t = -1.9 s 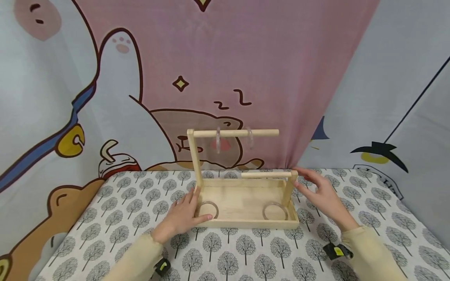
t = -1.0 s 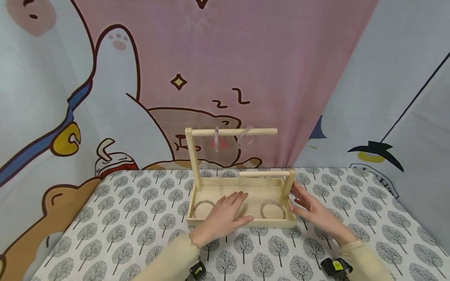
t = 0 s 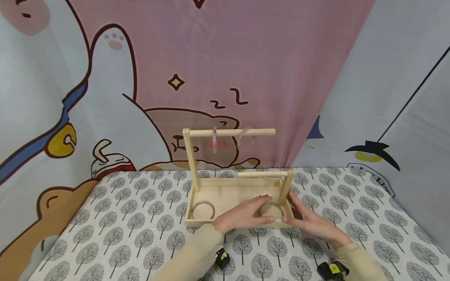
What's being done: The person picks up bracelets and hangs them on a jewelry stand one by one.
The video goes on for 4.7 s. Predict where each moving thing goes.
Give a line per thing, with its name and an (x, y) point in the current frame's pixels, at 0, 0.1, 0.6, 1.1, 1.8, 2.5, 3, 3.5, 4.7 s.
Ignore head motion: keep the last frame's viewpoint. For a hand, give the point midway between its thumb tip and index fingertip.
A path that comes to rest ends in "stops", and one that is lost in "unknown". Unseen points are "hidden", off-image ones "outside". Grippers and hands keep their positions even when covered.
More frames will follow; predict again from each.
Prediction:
translucent pale pink bangle: (271, 211) (271, 211) (271, 211) (264, 209) (247, 208) (239, 209) (238, 209) (238, 209) (222, 197)
left hand: (279, 208) (280, 208) (278, 208) (267, 208) (243, 216) (238, 214) (242, 209) (244, 208) (230, 198)

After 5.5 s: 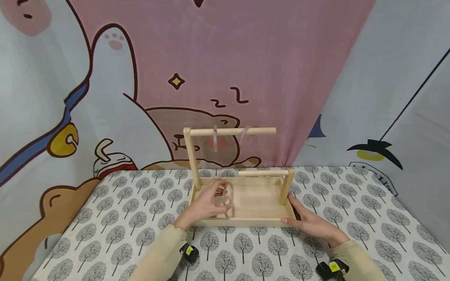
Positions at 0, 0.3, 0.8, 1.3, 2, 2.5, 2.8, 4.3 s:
translucent pale pink bangle: (227, 194) (226, 188) (231, 183) (237, 180) (247, 179) (255, 179) (260, 178) (268, 177)
left hand: (235, 195) (233, 188) (238, 184) (243, 180) (253, 179) (259, 178) (264, 177) (275, 178)

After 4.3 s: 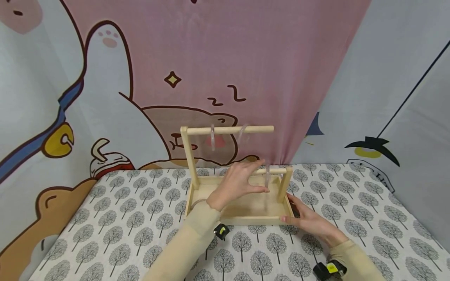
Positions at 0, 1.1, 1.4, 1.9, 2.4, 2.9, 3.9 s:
left hand: (273, 176) (232, 175) (226, 180) (222, 184) (221, 191) (223, 199) (227, 201)

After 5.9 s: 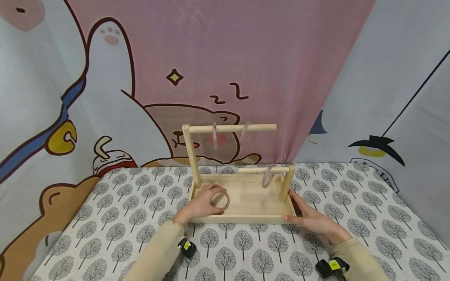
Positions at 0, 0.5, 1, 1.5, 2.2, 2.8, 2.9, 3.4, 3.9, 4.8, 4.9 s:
translucent pale pink bangle: (220, 201) (222, 200) (222, 197) (222, 193) (225, 186) (230, 177) (231, 176) (238, 174) (244, 173) (254, 175) (254, 175)
left hand: (230, 202) (232, 200) (232, 196) (231, 190) (232, 184) (235, 176) (236, 175) (243, 172) (249, 170) (259, 172) (260, 172)

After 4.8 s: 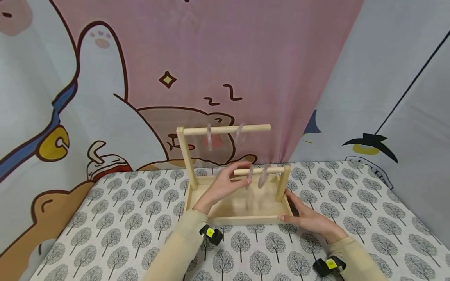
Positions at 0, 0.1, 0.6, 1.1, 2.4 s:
left hand: (255, 172) (255, 172) (255, 172) (240, 176) (215, 196)

